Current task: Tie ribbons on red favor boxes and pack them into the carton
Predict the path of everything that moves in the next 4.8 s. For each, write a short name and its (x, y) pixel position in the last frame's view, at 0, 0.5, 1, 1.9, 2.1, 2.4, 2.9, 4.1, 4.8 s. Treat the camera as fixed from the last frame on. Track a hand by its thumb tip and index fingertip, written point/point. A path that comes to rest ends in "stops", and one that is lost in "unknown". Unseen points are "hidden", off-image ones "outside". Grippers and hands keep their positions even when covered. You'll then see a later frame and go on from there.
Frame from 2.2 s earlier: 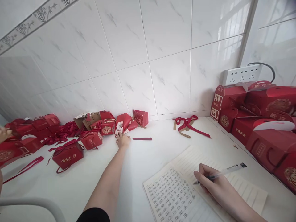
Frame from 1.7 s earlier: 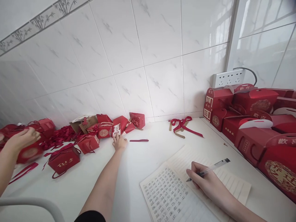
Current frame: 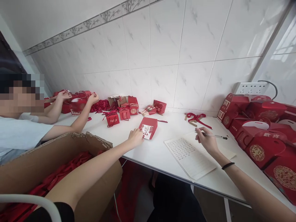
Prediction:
clear pen with black grip: (212, 135) (157, 128) (160, 148) (158, 146) (156, 146) (156, 146) (155, 145) (157, 145) (158, 144)
red favor box with window and wedding picture: (148, 128) (145, 136) (147, 147) (151, 150) (150, 150) (148, 149) stops
left hand: (141, 138)/(143, 137) (135, 121)/(136, 121) (137, 123)/(141, 121) (147, 137)/(147, 119) (146, 135)/(148, 122) (144, 131)/(140, 129) (144, 131)/(145, 131) (145, 133)/(150, 129) (144, 134)/(150, 129)
right hand: (195, 127)/(197, 133) (143, 122)/(148, 118) (143, 142)/(152, 135) (154, 136)/(155, 137) (155, 136)/(154, 138) (153, 136)/(153, 138) (152, 135)/(152, 137) (160, 132)/(155, 135) (153, 134)/(155, 136)

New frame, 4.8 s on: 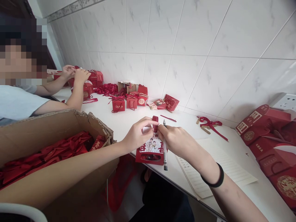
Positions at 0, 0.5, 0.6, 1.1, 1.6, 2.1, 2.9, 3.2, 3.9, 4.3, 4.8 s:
clear pen with black grip: (165, 146) (163, 146) (164, 146) (163, 146) (166, 145) (165, 140) (167, 139) (167, 138) (166, 136) stops
left hand: (151, 129)/(159, 125) (152, 128)/(160, 125) (152, 128)/(159, 125) (151, 129)/(159, 125) (150, 130)/(160, 120) (154, 132)/(154, 110) (153, 133)/(158, 121) (152, 132)/(159, 121) (152, 133)/(159, 121) (154, 132)/(158, 124) (152, 131)/(157, 126)
right hand: (161, 132)/(162, 135) (161, 131)/(163, 135) (164, 131)/(163, 136) (162, 131)/(162, 135) (157, 127)/(160, 129) (154, 125)/(158, 125) (157, 123)/(162, 128) (157, 122)/(162, 128) (156, 123)/(160, 129) (155, 127)/(159, 127) (158, 127)/(157, 125)

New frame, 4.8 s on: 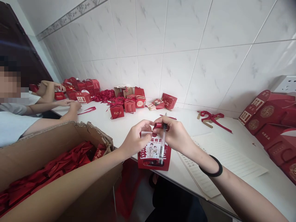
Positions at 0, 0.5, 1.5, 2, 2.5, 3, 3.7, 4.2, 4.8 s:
clear pen with black grip: (163, 139) (164, 136) (160, 144) (160, 140) (165, 139) (167, 140) (164, 144) (163, 146) (167, 145)
left hand: (150, 134)/(154, 128) (152, 135)/(154, 128) (151, 135)/(159, 136) (153, 134)/(161, 130) (153, 133)/(159, 126) (153, 132)/(157, 131) (150, 136)/(158, 130) stops
right hand: (155, 130)/(154, 128) (159, 129)/(158, 127) (161, 133)/(159, 137) (161, 129)/(158, 132) (162, 131)/(164, 132) (161, 134)/(159, 132) (162, 133)/(163, 136) (164, 133)/(164, 137) (161, 134)/(161, 137)

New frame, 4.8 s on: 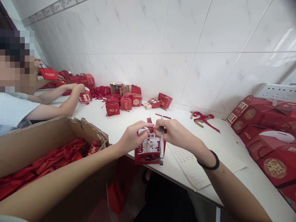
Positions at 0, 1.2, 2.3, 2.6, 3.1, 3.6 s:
clear pen with black grip: (162, 141) (163, 143) (162, 141) (162, 141) (168, 143) (171, 131)
red favor box with window and wedding picture: (150, 146) (149, 147) (149, 147) (150, 147) (154, 151) (142, 146)
left hand: (147, 130)/(154, 126) (149, 130)/(153, 127) (146, 131)/(155, 124) (147, 131)/(152, 124) (150, 134)/(149, 118) (130, 119)/(128, 126)
right hand: (157, 131)/(157, 134) (155, 131)/(154, 133) (157, 132)/(154, 134) (157, 131)/(155, 134) (156, 133)/(156, 137) (157, 120)/(155, 118)

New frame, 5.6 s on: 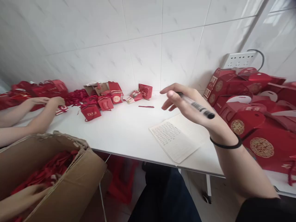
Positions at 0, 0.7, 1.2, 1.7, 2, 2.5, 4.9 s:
clear pen with black grip: (194, 104) (195, 121) (192, 125) (192, 126) (192, 125) (193, 125) (199, 117)
right hand: (168, 91)/(162, 96) (182, 118)/(183, 125) (175, 129)/(182, 133) (176, 132)/(183, 133) (177, 131)/(183, 133) (177, 131)/(184, 133) (184, 117)/(188, 125)

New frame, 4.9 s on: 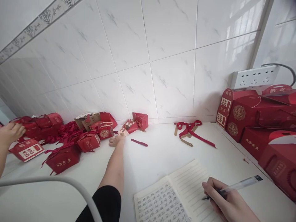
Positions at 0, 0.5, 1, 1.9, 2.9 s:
clear pen with black grip: (233, 188) (231, 187) outside hidden hidden
red favor box with cartoon couple and gold ribbon: (128, 128) (115, 132) outside hidden hidden
left hand: (125, 131)/(122, 130) (104, 126)/(103, 127) (65, 209)/(74, 202) outside outside
right hand: (200, 182)/(213, 201) (200, 182)/(213, 200) outside outside unknown

